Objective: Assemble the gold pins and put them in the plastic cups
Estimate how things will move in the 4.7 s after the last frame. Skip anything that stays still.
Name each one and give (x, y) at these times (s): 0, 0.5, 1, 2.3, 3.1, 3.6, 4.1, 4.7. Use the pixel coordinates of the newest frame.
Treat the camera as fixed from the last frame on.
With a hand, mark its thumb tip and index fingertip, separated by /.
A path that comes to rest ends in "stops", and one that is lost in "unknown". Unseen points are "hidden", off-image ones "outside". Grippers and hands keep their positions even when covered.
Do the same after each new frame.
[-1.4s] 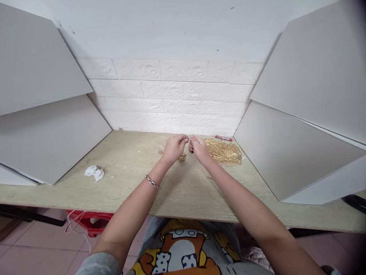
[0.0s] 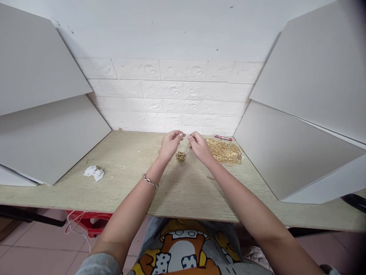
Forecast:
left hand: (184, 135)/(185, 136) (186, 136)/(186, 137) (186, 136)/(187, 137) (185, 142)/(185, 144) (189, 142)/(190, 144) stops
right hand: (189, 137)/(190, 142) (187, 139)/(191, 145) (191, 137)/(192, 144) (187, 153)/(182, 157) (193, 157)/(183, 157) (191, 158)/(184, 158) unknown

